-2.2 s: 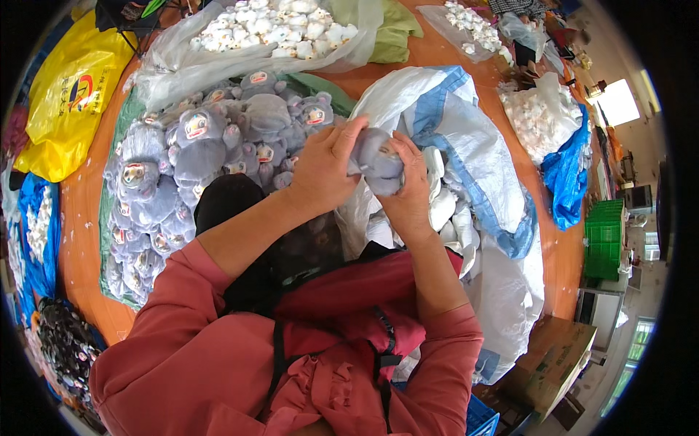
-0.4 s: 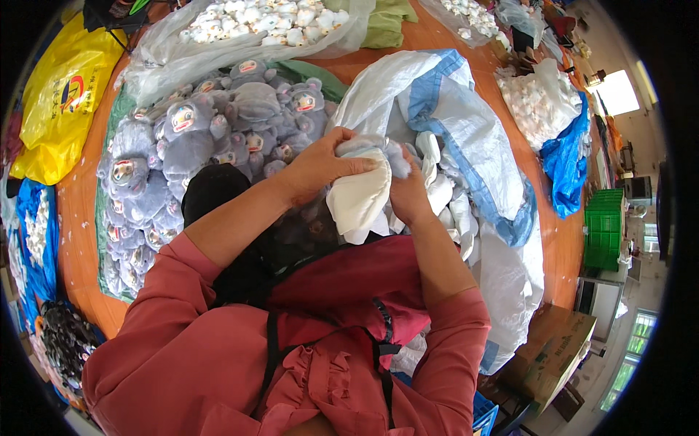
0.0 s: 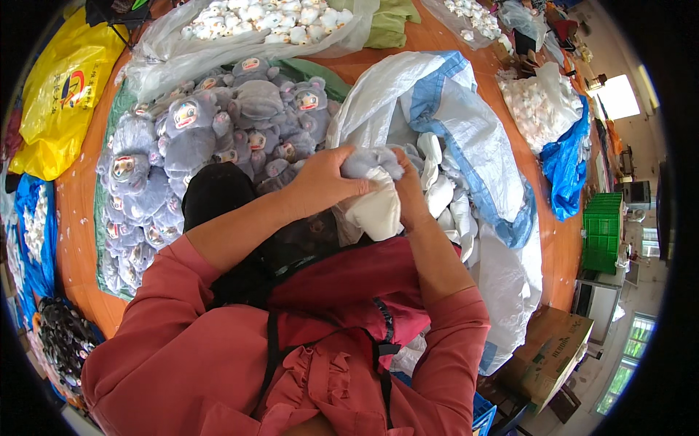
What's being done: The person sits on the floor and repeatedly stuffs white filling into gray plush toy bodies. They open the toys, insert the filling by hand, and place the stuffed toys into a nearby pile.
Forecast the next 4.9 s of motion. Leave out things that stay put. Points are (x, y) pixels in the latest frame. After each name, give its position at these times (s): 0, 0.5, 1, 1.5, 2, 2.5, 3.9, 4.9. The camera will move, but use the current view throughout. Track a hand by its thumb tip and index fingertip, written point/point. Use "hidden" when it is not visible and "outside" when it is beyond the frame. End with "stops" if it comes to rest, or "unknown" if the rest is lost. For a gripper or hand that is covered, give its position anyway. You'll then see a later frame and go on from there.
gray plush toy with white lining: (371, 183) (370, 187) (366, 192) (364, 194) (364, 196) (363, 196) (370, 184) (370, 185)
left hand: (375, 195)/(360, 162) (372, 196)/(363, 165) (370, 195)/(361, 167) (370, 195)/(362, 166) (371, 195)/(359, 165) (372, 195)/(361, 165) (379, 194)/(370, 150) (369, 202)/(379, 149)
right hand: (371, 172)/(374, 154) (382, 174)/(385, 150) (377, 172)/(378, 163) (376, 174)/(378, 165) (377, 173)/(378, 166) (377, 173)/(378, 167) (365, 184)/(371, 168) (360, 208)/(373, 168)

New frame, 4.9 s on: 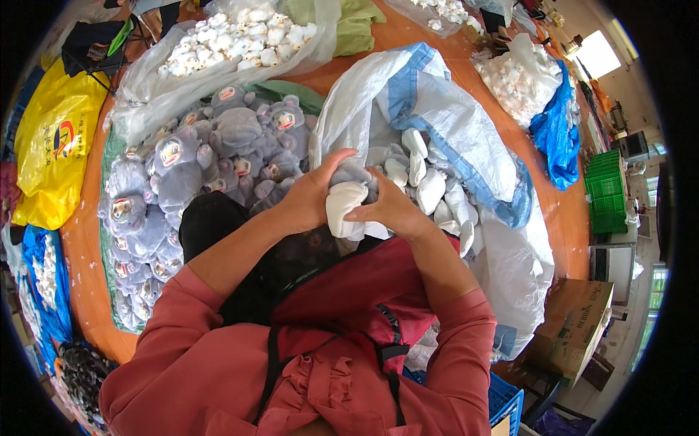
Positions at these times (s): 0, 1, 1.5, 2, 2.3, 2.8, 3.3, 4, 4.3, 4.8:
gray plush toy with white lining: (352, 191) (345, 192) (341, 181) (361, 171) (353, 177) (337, 177) (346, 183) (334, 177) (342, 192) (341, 197)
left hand: (352, 208)/(354, 155) (344, 206)/(340, 173) (330, 167)/(328, 151) (360, 204)/(346, 151) (344, 187)/(346, 151) (322, 162)/(325, 144) (335, 181)/(336, 161) (329, 172)/(334, 141) (330, 187)/(349, 176) (334, 195)/(344, 184)
right hand: (344, 215)/(354, 174) (352, 205)/(361, 190) (344, 199)/(354, 186) (369, 180)/(386, 148) (362, 187)/(370, 162) (328, 207)/(345, 198) (352, 187)/(366, 175) (341, 197)/(348, 191) (374, 185)/(376, 172) (360, 206)/(362, 194)

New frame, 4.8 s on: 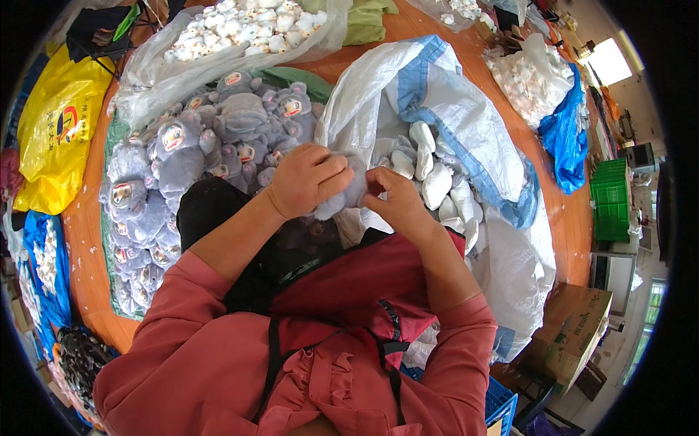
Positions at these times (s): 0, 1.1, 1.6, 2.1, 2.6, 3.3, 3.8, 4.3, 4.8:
gray plush toy with white lining: (345, 187) (360, 196) (347, 213) (361, 189) (353, 163) (352, 177) (346, 181) (347, 191) (346, 191)
left hand: (338, 185)/(349, 174) (345, 195)/(352, 192) (343, 187)/(351, 180) (328, 158)/(331, 154) (323, 148)/(329, 129) (337, 177)/(330, 158) (344, 167)/(332, 159) (347, 177)/(344, 163) (334, 174)/(338, 162)
right hand: (365, 198)/(367, 185) (381, 188)/(379, 174) (371, 211)/(367, 201) (406, 171)/(400, 169) (402, 159)/(403, 151) (371, 198)/(376, 175) (367, 207)/(376, 188) (362, 185)/(367, 176) (364, 189)/(372, 185)

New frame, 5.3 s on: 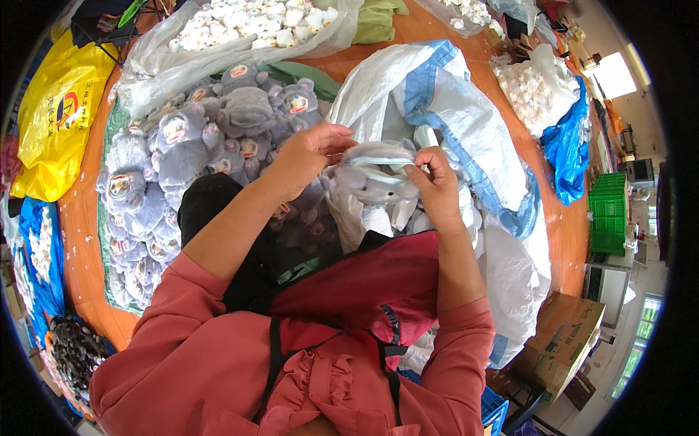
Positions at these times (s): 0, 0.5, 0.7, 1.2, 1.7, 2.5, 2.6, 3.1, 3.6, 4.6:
gray plush toy with white lining: (371, 174) (369, 184) (367, 194) (365, 194) (369, 191) (374, 170) (378, 168) (381, 176) (372, 158) (367, 154)
left hand: (343, 159)/(353, 129) (351, 191)/(368, 161) (345, 192)/(361, 173) (344, 203)/(354, 182) (346, 198)/(355, 175) (343, 172)/(356, 150) (350, 174)/(359, 149) (370, 189)/(362, 142) (349, 175)/(348, 140) (346, 172)/(342, 148)
right hand: (407, 171)/(415, 168) (397, 185)/(403, 173) (379, 194)/(381, 186) (376, 192)/(377, 180) (384, 190)/(393, 181) (393, 196)/(395, 171) (400, 191)/(403, 170) (418, 154)/(417, 156) (405, 162)/(404, 151) (391, 171)/(392, 158)

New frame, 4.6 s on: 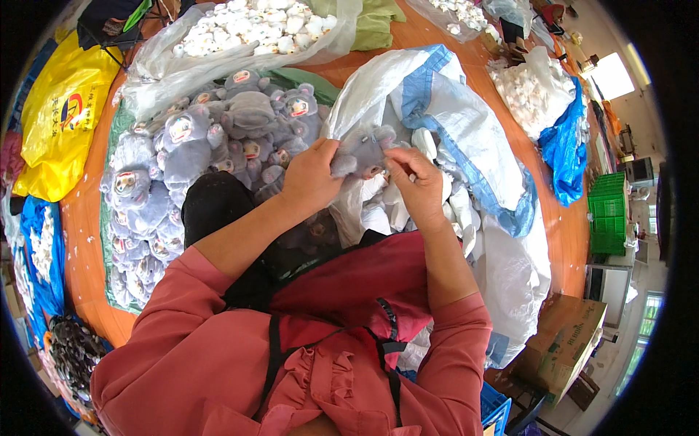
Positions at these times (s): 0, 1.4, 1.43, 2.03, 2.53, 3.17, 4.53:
gray plush toy with white lining: (364, 154) (356, 143) (352, 139) (270, 134) (262, 134) stops
left hand: (343, 171)/(339, 148) (338, 159)/(327, 136) (334, 155)/(324, 130) (247, 157)/(261, 136) (279, 168)/(298, 145) (336, 197)/(349, 179) (343, 202)/(345, 175)
right hand: (386, 168)/(386, 155) (365, 173)/(370, 137) (366, 172)/(373, 137) (393, 163)/(394, 140) (408, 229)/(410, 224) (372, 237)/(377, 243) (352, 213)/(360, 150)

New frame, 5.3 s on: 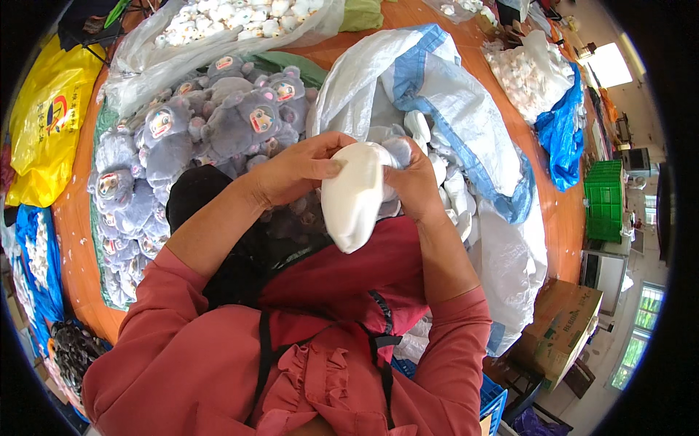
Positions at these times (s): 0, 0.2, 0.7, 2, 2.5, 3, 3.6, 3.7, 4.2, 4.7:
gray plush toy with white lining: (360, 185) (366, 184) (343, 181) (369, 164) (377, 160) (299, 93) (359, 163) (359, 158) (346, 157) (343, 166)
left hand: (343, 167)/(362, 153) (363, 179)/(364, 143) (341, 170)/(347, 136) (359, 184)/(377, 167) (370, 194)/(366, 131) (306, 107)/(302, 71) (360, 178)/(365, 130) (357, 169)/(358, 129) (336, 162)/(336, 134) (337, 180)/(350, 138)
right hand: (367, 170)/(379, 150) (364, 161)/(376, 146) (352, 180)/(352, 155) (354, 164)/(363, 154) (385, 146)/(392, 133) (403, 163)/(408, 161) (364, 164)/(369, 148) (369, 162)/(373, 148) (354, 171)/(362, 150) (355, 172)/(353, 152)

